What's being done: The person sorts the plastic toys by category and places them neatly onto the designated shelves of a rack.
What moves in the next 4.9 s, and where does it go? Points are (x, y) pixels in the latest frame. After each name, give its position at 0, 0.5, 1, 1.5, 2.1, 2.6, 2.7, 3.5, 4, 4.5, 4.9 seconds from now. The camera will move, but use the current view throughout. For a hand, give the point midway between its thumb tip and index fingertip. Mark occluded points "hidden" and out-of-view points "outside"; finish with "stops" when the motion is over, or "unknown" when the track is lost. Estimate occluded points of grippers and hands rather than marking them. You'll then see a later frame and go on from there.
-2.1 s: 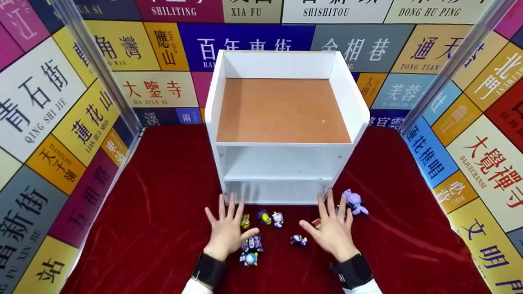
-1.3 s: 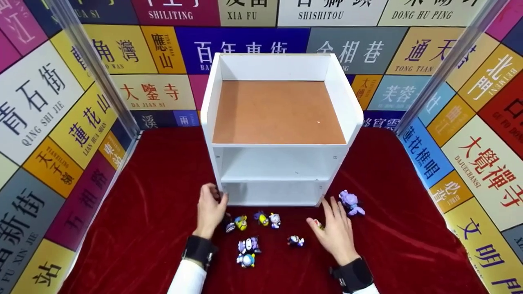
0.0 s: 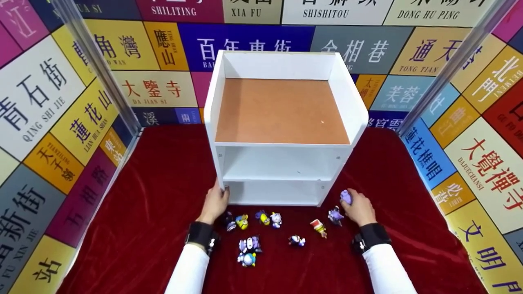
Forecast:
large purple long-eared figurine: (346, 197) (348, 194) (353, 194) (346, 202) (351, 207) (355, 185) (353, 168) (341, 122) (335, 121) (331, 122) (331, 122)
right hand: (350, 191) (352, 189) (350, 187) (348, 194) (353, 205) (348, 181) (345, 166) (346, 110) (334, 108) (331, 107) (334, 113)

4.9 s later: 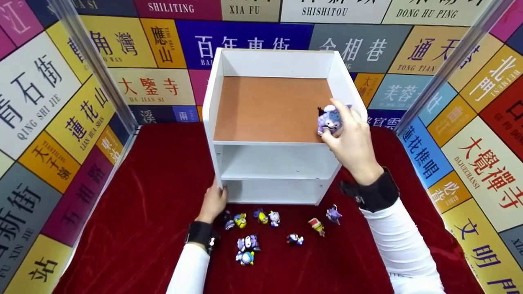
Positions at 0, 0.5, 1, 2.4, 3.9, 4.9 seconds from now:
right hand: (333, 111) (330, 113) (330, 112) (330, 112) (349, 122) (332, 212)

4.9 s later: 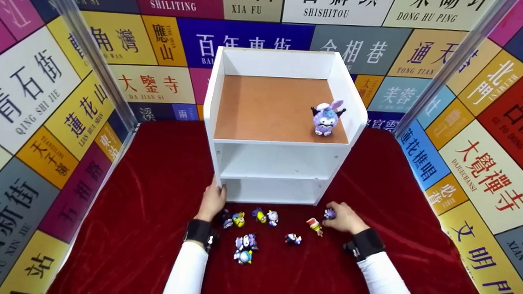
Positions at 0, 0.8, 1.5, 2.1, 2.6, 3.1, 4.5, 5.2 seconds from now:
small purple pointy-eared figurine: (330, 214) (330, 210) (331, 202) (325, 194) (321, 181) (323, 153) (292, 127) (291, 125)
right hand: (330, 212) (326, 210) (326, 196) (323, 189) (327, 180) (331, 151) (299, 127) (299, 123)

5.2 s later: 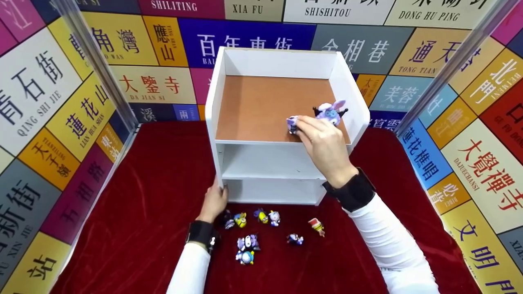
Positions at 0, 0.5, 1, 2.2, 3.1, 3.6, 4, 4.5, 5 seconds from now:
small white and lilac figurine: (275, 217) (275, 217) (275, 217) (275, 217) (275, 217) (275, 217) (277, 223) (281, 212) (286, 204)
right hand: (301, 123) (300, 123) (301, 122) (303, 120) (298, 178) (281, 215) (280, 220) (283, 216) (287, 204)

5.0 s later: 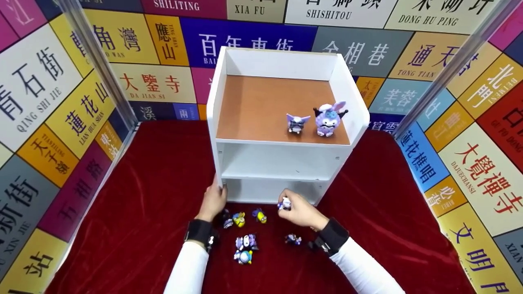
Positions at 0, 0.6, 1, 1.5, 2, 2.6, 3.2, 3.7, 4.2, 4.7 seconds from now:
small white and lilac figurine: (284, 204) (293, 195) (292, 199) (287, 222) (287, 222) (286, 218) (310, 174) (315, 170) stops
right hand: (286, 204) (295, 194) (293, 199) (293, 219) (294, 220) (291, 214) (313, 172) (319, 164) stops

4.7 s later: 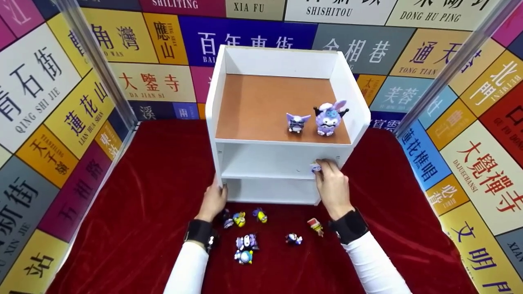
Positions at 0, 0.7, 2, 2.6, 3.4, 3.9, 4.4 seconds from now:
small dark figurine with red cap: (294, 239) (294, 239) (294, 239) (291, 238) (298, 202) (309, 186) (308, 176)
right hand: (320, 162) (321, 161) (296, 207) (299, 237) (294, 202) (307, 184) (308, 173)

